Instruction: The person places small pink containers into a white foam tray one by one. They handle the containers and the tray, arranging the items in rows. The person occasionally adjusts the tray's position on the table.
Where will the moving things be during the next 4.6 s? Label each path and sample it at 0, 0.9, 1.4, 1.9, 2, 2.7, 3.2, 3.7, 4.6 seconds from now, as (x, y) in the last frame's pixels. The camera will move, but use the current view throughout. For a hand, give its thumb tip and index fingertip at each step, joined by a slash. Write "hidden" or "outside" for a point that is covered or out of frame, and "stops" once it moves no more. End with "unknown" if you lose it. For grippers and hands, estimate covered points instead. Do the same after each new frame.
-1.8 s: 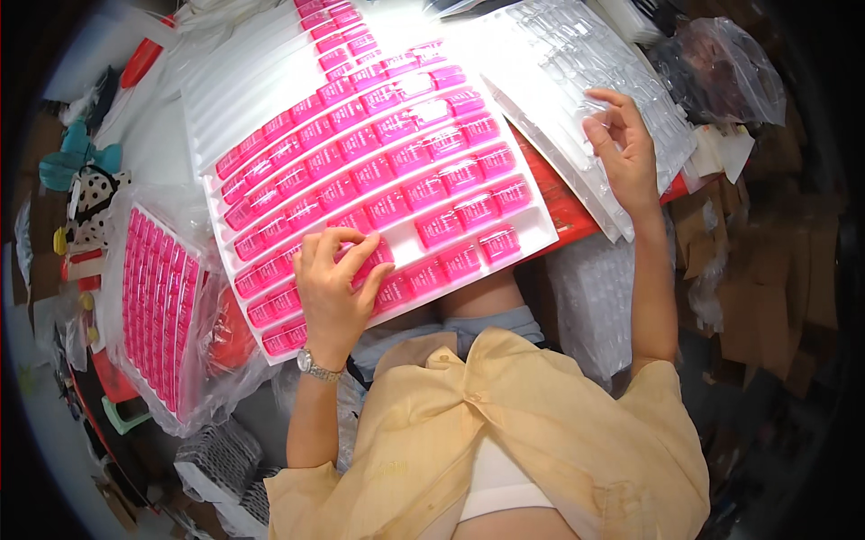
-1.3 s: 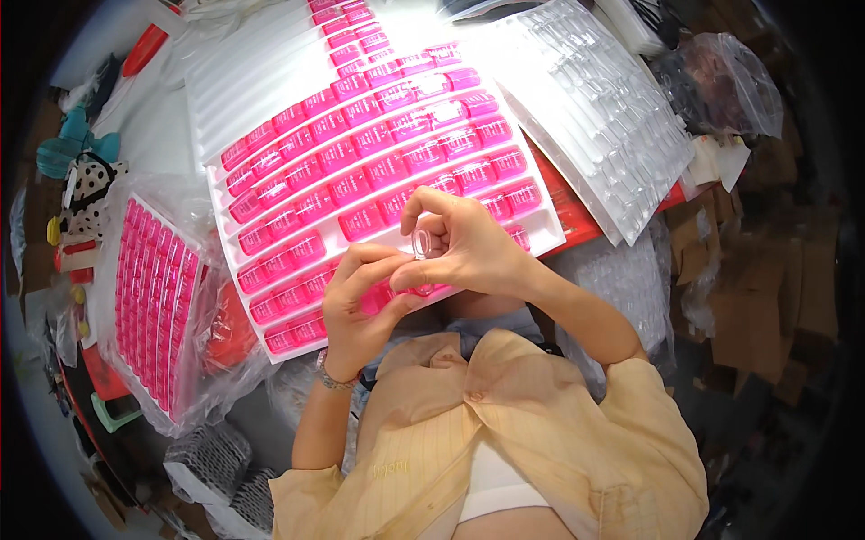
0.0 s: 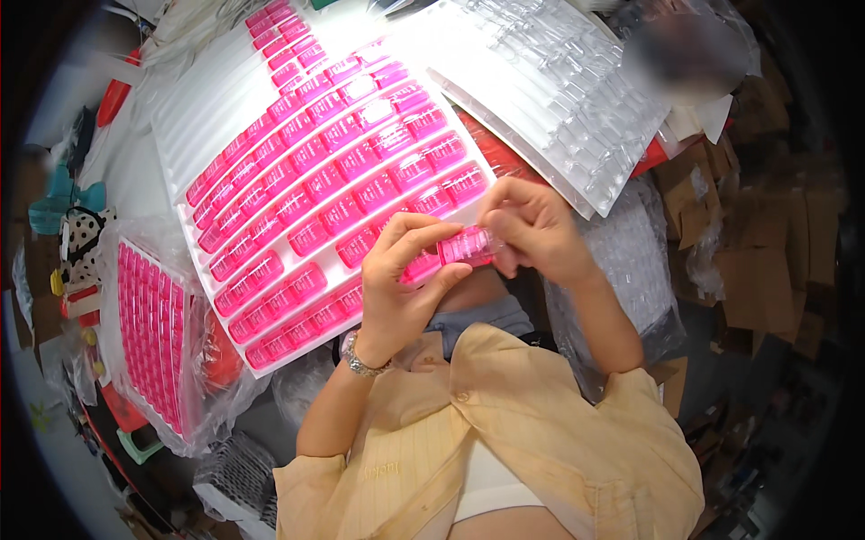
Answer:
small pink container: (464, 247) (481, 217) stops
small pink container: hidden (429, 257) (445, 242) stops
small pink container: hidden hidden (384, 277) (385, 271) (411, 259) stops
small pink container: hidden hidden hidden hidden hidden (361, 298) (384, 298) (381, 290) hidden
small pink container: hidden hidden hidden hidden hidden (304, 281) (304, 281) (304, 281) (343, 299)
clear plastic insert: hidden hidden hidden hidden hidden (579, 118) (397, 282) (376, 283) hidden
left hand: (464, 262)/(451, 225) (451, 269)/(428, 238) (404, 287)/(387, 257) (409, 281)/(392, 251) (425, 275)/(411, 243) (381, 308)/(361, 281) (414, 302)/(376, 281) (397, 305)/(382, 276) (364, 307)/(329, 281)
right hand: (492, 210)/(488, 211) (475, 243)/(479, 238) (550, 151)/(553, 145) (541, 155)/(541, 138) (572, 125)/(572, 108) (571, 124)/(573, 109) (408, 286)/(420, 276) (430, 265)/(430, 252) (348, 300)/(356, 276)

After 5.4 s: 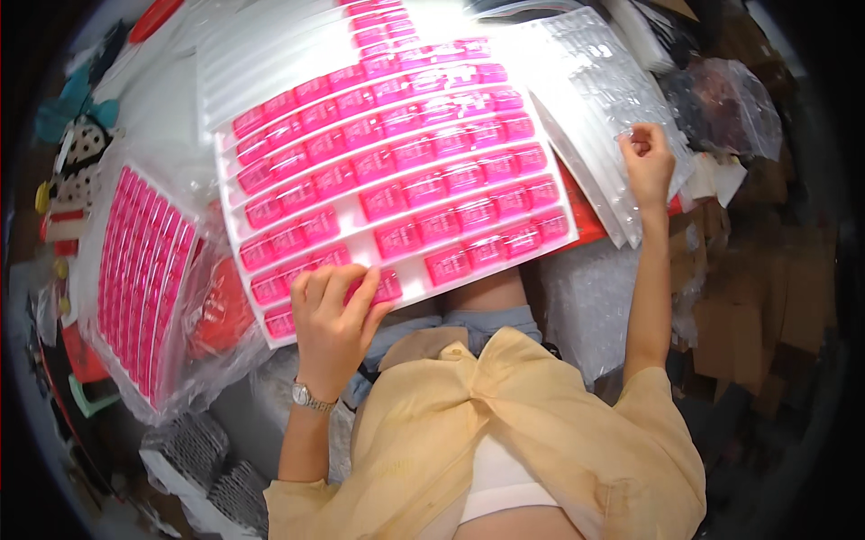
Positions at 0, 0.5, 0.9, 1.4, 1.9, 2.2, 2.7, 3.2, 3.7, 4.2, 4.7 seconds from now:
small pink container: (378, 286) (389, 281) (416, 272) (412, 274) stops
small pink container: hidden hidden hidden (345, 307) (370, 291) stops
small pink container: hidden (329, 261) (329, 261) (329, 261) (329, 261) (331, 263) (333, 281) (355, 254) stops
small pink container: (320, 225) (320, 225) (320, 225) (320, 225) (320, 225) (320, 225) (320, 225) (315, 223) (337, 217) stops
small pink container: (288, 239) (288, 239) (288, 239) (288, 239) (288, 239) (288, 239) (288, 239) (284, 241) (281, 243) (277, 244) (309, 260)
clear plastic insert: (635, 139) (409, 271) hidden hidden hidden hidden hidden hidden hidden hidden hidden
clear plastic insert: hidden (444, 295) (482, 232) (349, 295) hidden hidden hidden hidden hidden hidden hidden
clear plastic insert: hidden hidden hidden hidden hidden hidden hidden hidden hidden (646, 205) (323, 212)
left hand: (385, 306)/(372, 271) (389, 299)/(378, 273) (417, 294)/(402, 264) (369, 318)/(338, 288) (374, 306)/(361, 279) (335, 281)/(316, 251) (343, 297)/(321, 268) (330, 240)/(305, 209) (337, 233)/(320, 208) (289, 250)/(274, 224) (325, 273)/(296, 250)
right hand: (615, 135)/(624, 131) (426, 271)/(430, 257) (463, 204)/(463, 203) (353, 320)/(362, 300) (622, 212)/(633, 205) (644, 197)/(646, 199) (355, 246)/(346, 218) (375, 196)/(361, 159) (627, 190)/(644, 176) (642, 205)/(649, 190) (307, 226)/(333, 212)

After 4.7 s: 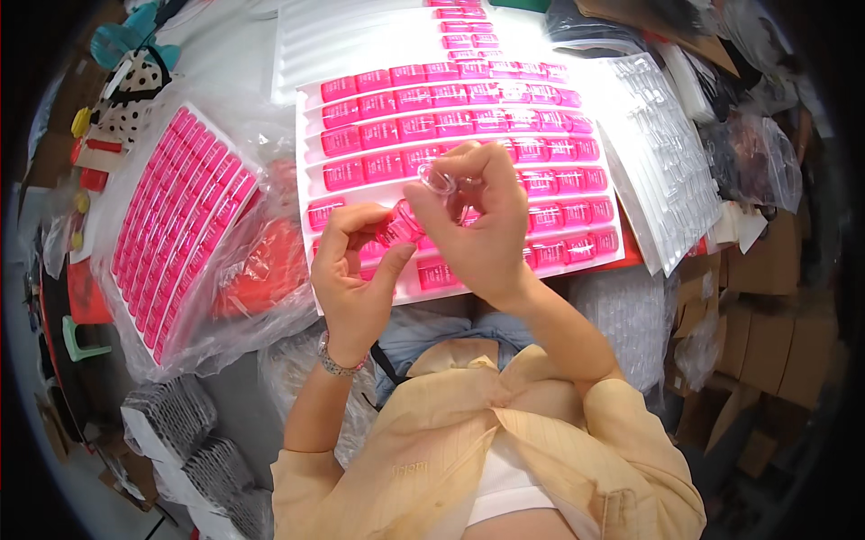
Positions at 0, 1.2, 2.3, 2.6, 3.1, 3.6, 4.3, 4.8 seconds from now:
small pink container: (401, 224) (389, 202) stops
small pink container: hidden (368, 241) (397, 238) stops
small pink container: (326, 213) (326, 213) (323, 210) (394, 265) (369, 266) (349, 207) stops
small pink container: (332, 251) (332, 251) (332, 251) (332, 251) (332, 251) (332, 251) (346, 247) (357, 245)
clear plastic insert: hidden hidden (678, 158) (394, 229) (370, 255) hidden hidden hidden
left hand: (410, 241)/(386, 213) (381, 260)/(367, 230) (337, 219)/(327, 190) (412, 275)/(374, 245) (394, 266)/(341, 228) (347, 237)/(336, 203) (346, 261)/(337, 234) (374, 298)/(364, 268)
right hand: (418, 187)/(446, 181) (473, 249)/(479, 207) (682, 165)/(677, 146) (430, 228)/(420, 204) (380, 255)/(369, 224) (456, 178)/(435, 145) (613, 123)/(620, 108) (634, 117)/(637, 106)

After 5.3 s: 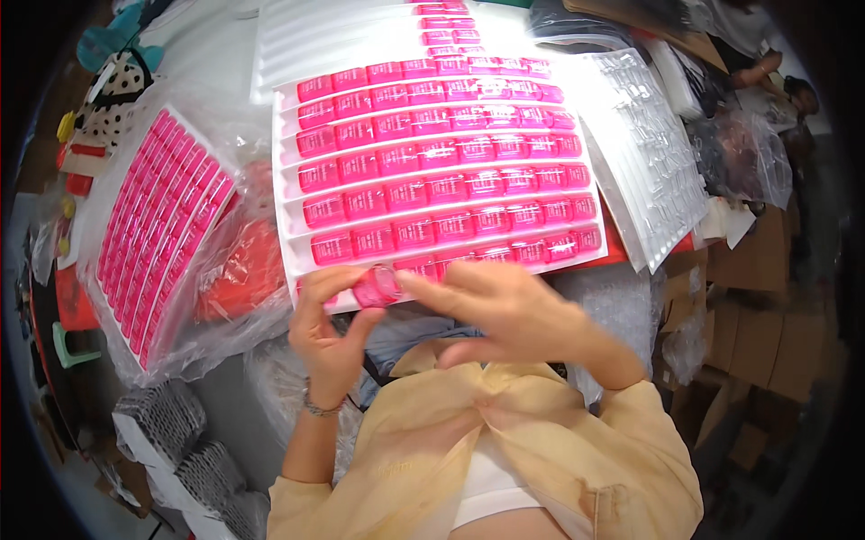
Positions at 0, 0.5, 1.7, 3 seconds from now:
white tray of pink containers: (441, 170) (441, 170) (434, 155) (386, 166)
small pink container: (315, 289) (314, 288) (336, 287) (336, 287)
left hand: (385, 307)/(359, 274) (341, 305)/(328, 270) (304, 274)/(289, 257) (92, 255)/(91, 262)
right hand: (451, 320)/(433, 246) (639, 133)/(648, 128) (547, 64)/(551, 74) (193, 165)/(213, 164)

